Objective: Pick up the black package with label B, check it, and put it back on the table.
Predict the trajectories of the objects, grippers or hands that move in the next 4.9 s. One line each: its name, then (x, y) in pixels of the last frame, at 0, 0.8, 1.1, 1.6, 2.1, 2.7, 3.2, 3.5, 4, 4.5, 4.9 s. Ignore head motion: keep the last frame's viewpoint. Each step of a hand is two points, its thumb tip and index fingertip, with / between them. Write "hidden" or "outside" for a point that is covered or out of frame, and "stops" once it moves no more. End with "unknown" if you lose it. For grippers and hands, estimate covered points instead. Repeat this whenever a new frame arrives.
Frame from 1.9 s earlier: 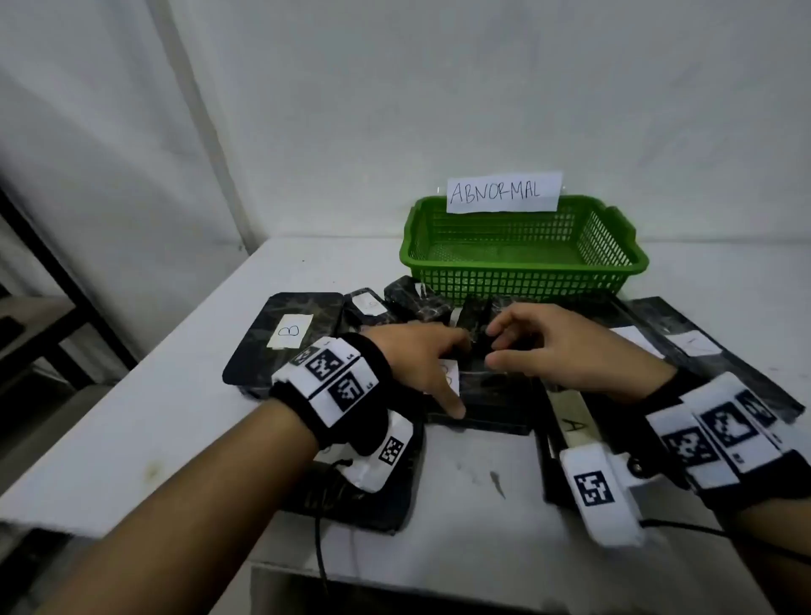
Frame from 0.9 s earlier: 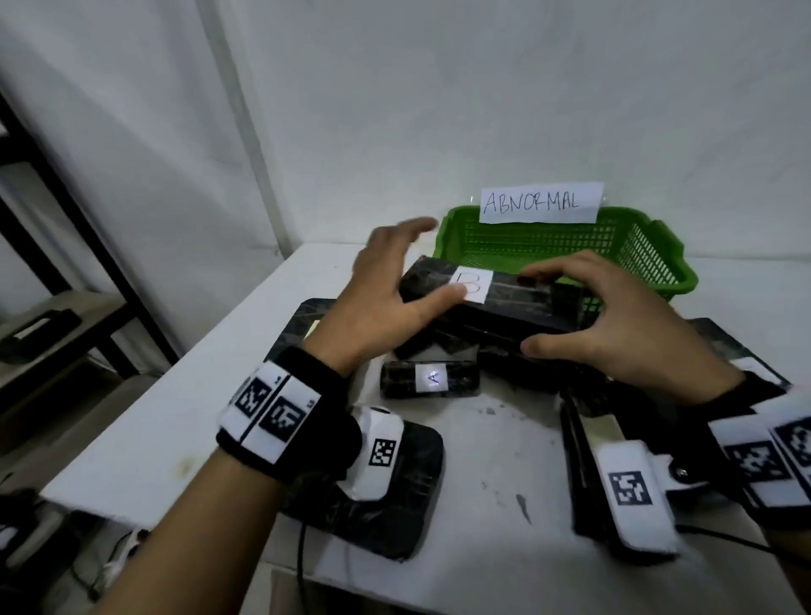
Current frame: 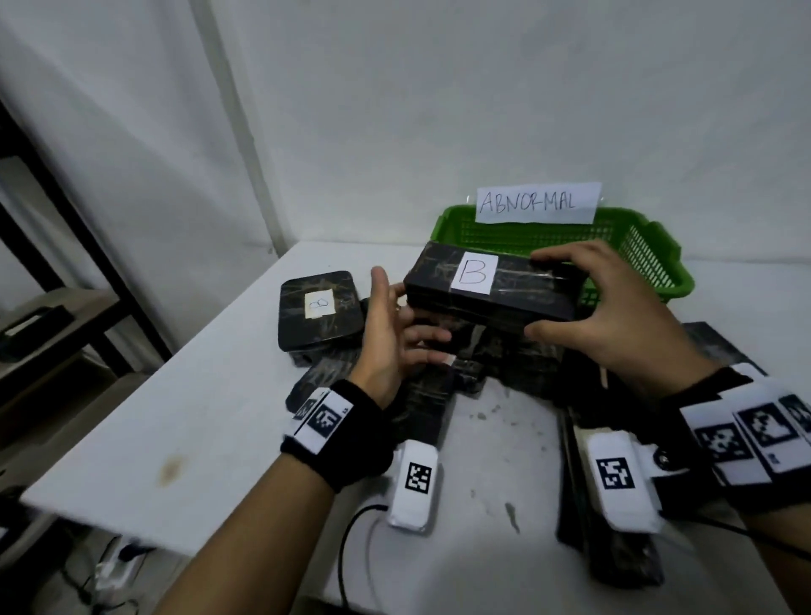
black box package with label B: (494, 285) (556, 274) (520, 273) (529, 247) (578, 207) (569, 224) (559, 215) (562, 224) (558, 238) (559, 228) (565, 230)
left hand: (384, 266)/(430, 282) (498, 278)/(500, 270) (459, 274)/(477, 279) (491, 241)/(477, 247) (510, 160)/(533, 194) (536, 218)/(515, 214) (529, 227)/(510, 201) (530, 232)/(504, 205) (532, 223)/(510, 214) (535, 214)/(502, 188) (528, 211)/(517, 208)
right hand: (528, 335)/(532, 259) (573, 270)/(601, 219) (546, 259)/(576, 223) (548, 249)/(591, 200) (594, 223)/(650, 152) (589, 211)/(612, 206) (609, 193)/(610, 189) (580, 247)/(644, 150) (578, 239)/(604, 211) (575, 233)/(601, 206) (595, 219)/(613, 214)

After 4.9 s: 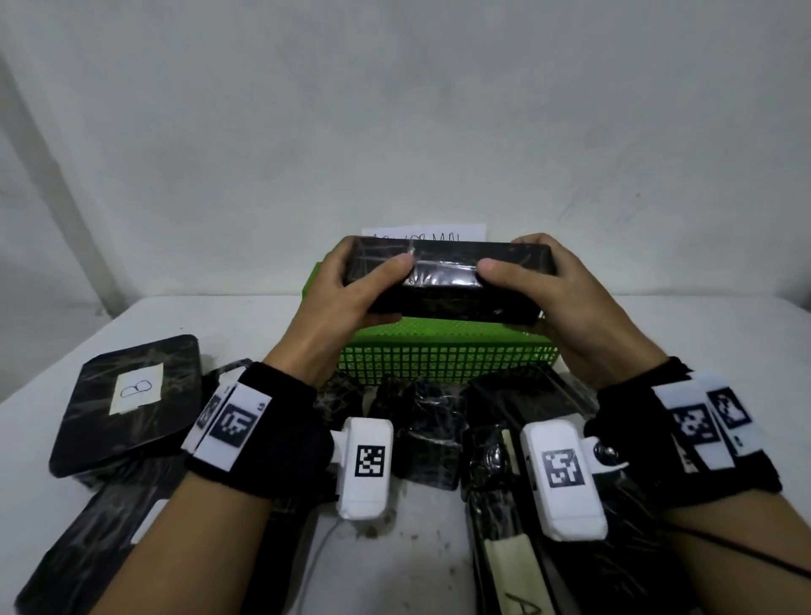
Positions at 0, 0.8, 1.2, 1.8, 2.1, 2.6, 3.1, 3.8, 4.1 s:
black box package with label B: (450, 279) (448, 273) (455, 273) (449, 262) (442, 268) (420, 244) (467, 269) (479, 244) (473, 247)
left hand: (406, 258)/(394, 254) (392, 251)/(360, 203) (413, 260)/(390, 236) (355, 217)/(442, 232) (409, 228)/(438, 232) (405, 245)/(407, 229) (417, 344)/(450, 245) (425, 278)/(457, 207) (406, 209)/(449, 227)
right hand: (482, 266)/(500, 259) (490, 262)/(498, 228) (481, 270)/(511, 223) (492, 237)/(509, 190) (425, 298)/(458, 186) (414, 325)/(430, 197) (455, 264)/(471, 228) (490, 233)/(496, 190) (455, 286)/(471, 219)

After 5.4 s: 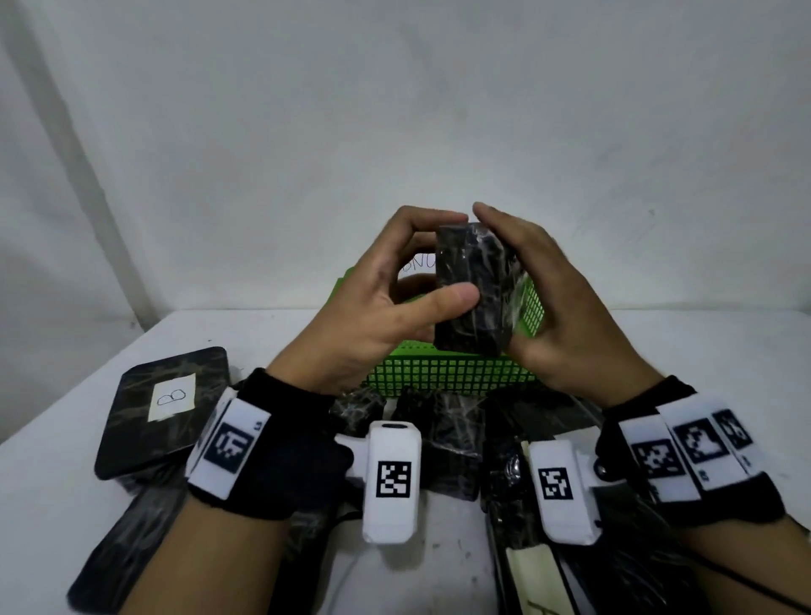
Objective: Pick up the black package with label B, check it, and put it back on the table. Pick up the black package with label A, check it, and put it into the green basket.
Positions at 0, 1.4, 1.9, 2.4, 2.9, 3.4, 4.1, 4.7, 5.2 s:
black box package with label B: (478, 288) (656, 315) (641, 317) (619, 330) (610, 316) (610, 316) (610, 316) (610, 316) hidden
small black package with label A: hidden hidden hidden hidden hidden (346, 466) (321, 435) (432, 249) (492, 282)
left hand: (472, 283)/(464, 223) (677, 300)/(667, 314) (639, 295)/(628, 310) (625, 276)/(615, 290) (618, 224)/(608, 250) (364, 315)/(362, 332) (293, 426)/(297, 422) (407, 255)/(397, 227) (466, 277)/(465, 267)
right hand: (487, 326)/(477, 216) (666, 320)/(675, 296) (626, 345)/(639, 326) (646, 347)/(609, 315) (619, 278)/(604, 266) (384, 357)/(390, 354) (330, 501)/(330, 420) (462, 252)/(459, 222) (494, 284)/(499, 258)

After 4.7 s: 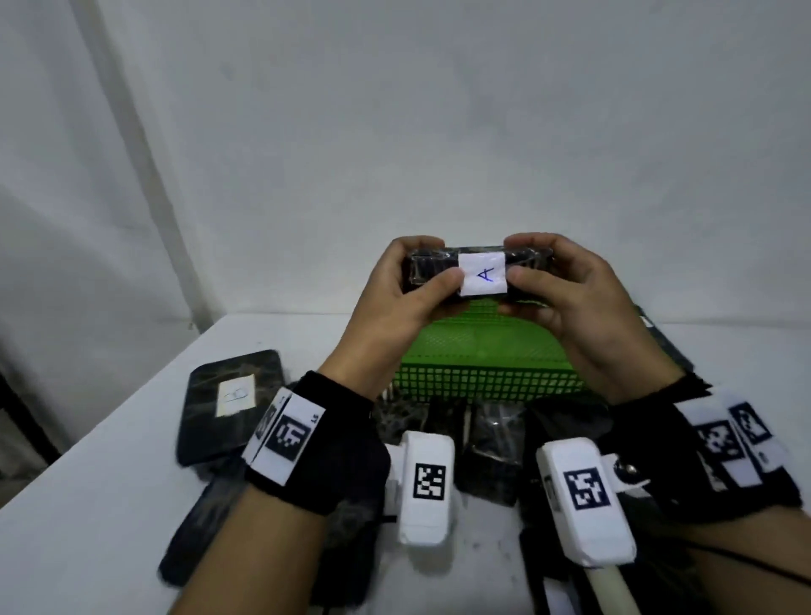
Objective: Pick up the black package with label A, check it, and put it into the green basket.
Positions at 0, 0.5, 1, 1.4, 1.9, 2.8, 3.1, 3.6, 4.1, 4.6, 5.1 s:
small black package with label A: (480, 273) (534, 302) (532, 305) (519, 288) (524, 305) (531, 305) (524, 301) (534, 306) (537, 302) (550, 285) (547, 303)
left hand: (456, 276)/(447, 250) (508, 295)/(507, 285) (503, 297)/(505, 293) (490, 290)/(490, 282) (510, 296)/(502, 289) (504, 301)/(488, 284) (497, 283)/(490, 289) (507, 314)/(487, 282) (499, 300)/(506, 288) (497, 295)/(508, 270) (543, 325)/(548, 276)
right hand: (507, 274)/(505, 246) (535, 303)/(540, 278) (533, 303)/(538, 282) (531, 284)/(526, 281) (535, 299)/(536, 292) (534, 310)/(557, 277) (531, 311)/(544, 268) (531, 309)/(571, 280) (538, 301)/(564, 282) (559, 280)/(567, 268) (536, 306)/(538, 269)

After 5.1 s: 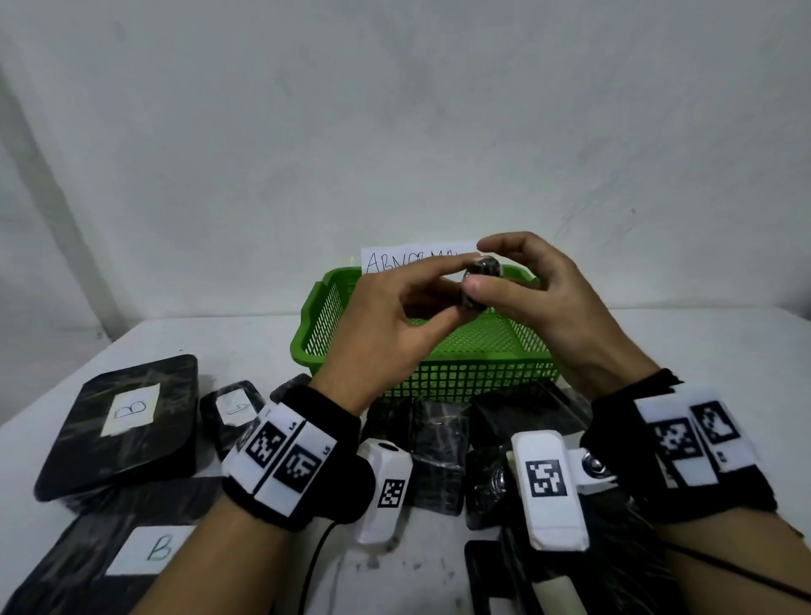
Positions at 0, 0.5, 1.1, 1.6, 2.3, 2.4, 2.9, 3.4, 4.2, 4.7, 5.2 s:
small black package with label A: (480, 281) (485, 271) (503, 276) (482, 284) (447, 278) (441, 274) (476, 284) (459, 291) (450, 267) (464, 285) (469, 281)
left hand: (479, 308)/(482, 253) (461, 288)/(469, 280) (480, 334)/(476, 295) (471, 331)/(463, 294) (423, 258)/(436, 257) (430, 272)/(429, 255) (461, 327)/(455, 285) (448, 336)/(443, 291) (419, 278)/(444, 278) (451, 291)/(461, 294) (458, 307)/(465, 280)
right hand: (469, 286)/(473, 245) (455, 327)/(496, 216) (493, 273)/(489, 252) (479, 260)/(474, 250) (443, 311)/(444, 255) (437, 326)/(454, 231) (473, 275)/(484, 247) (486, 233)/(467, 247) (480, 255)/(479, 237) (455, 278)/(482, 245) (470, 273)/(487, 237)

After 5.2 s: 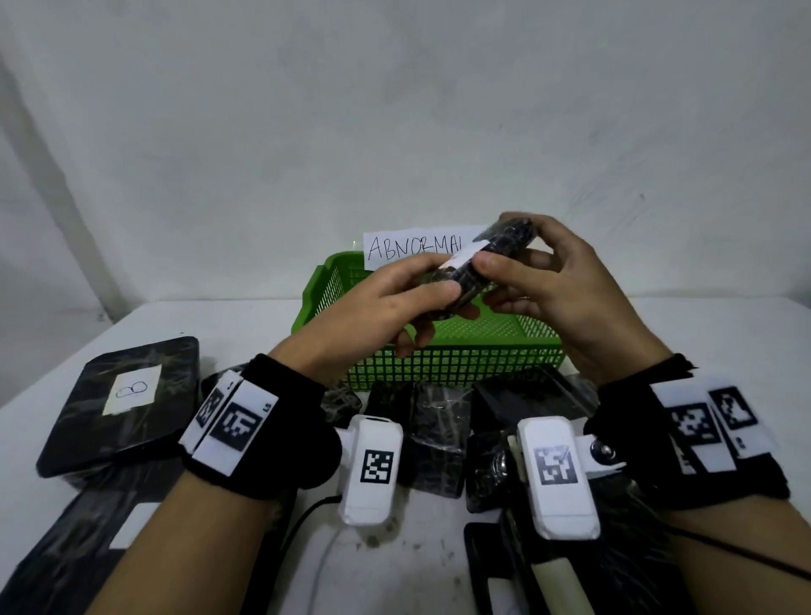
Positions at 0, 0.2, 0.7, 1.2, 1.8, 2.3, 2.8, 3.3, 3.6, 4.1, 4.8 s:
small black package with label A: (474, 264) (466, 254) (495, 257) (503, 256) (489, 258) (517, 251) (501, 252) (451, 231) (388, 228) (361, 306) (352, 315)
left hand: (462, 290)/(470, 263) (461, 312)/(455, 235) (464, 288)/(467, 252) (477, 288)/(477, 255) (489, 316)/(466, 266) (492, 300)/(478, 253) (482, 305)/(463, 268) (317, 210)/(336, 208) (299, 227)/(313, 218) (320, 258)/(327, 259) (323, 255)/(332, 278)
right hand: (475, 255)/(493, 219) (475, 246)/(487, 226) (490, 251)/(524, 223) (491, 247)/(491, 242) (487, 252)/(485, 252) (504, 243)/(507, 234) (489, 253)/(486, 244) (442, 229)/(453, 202) (383, 225)/(409, 197) (361, 303)/(365, 288) (350, 311)/(358, 299)

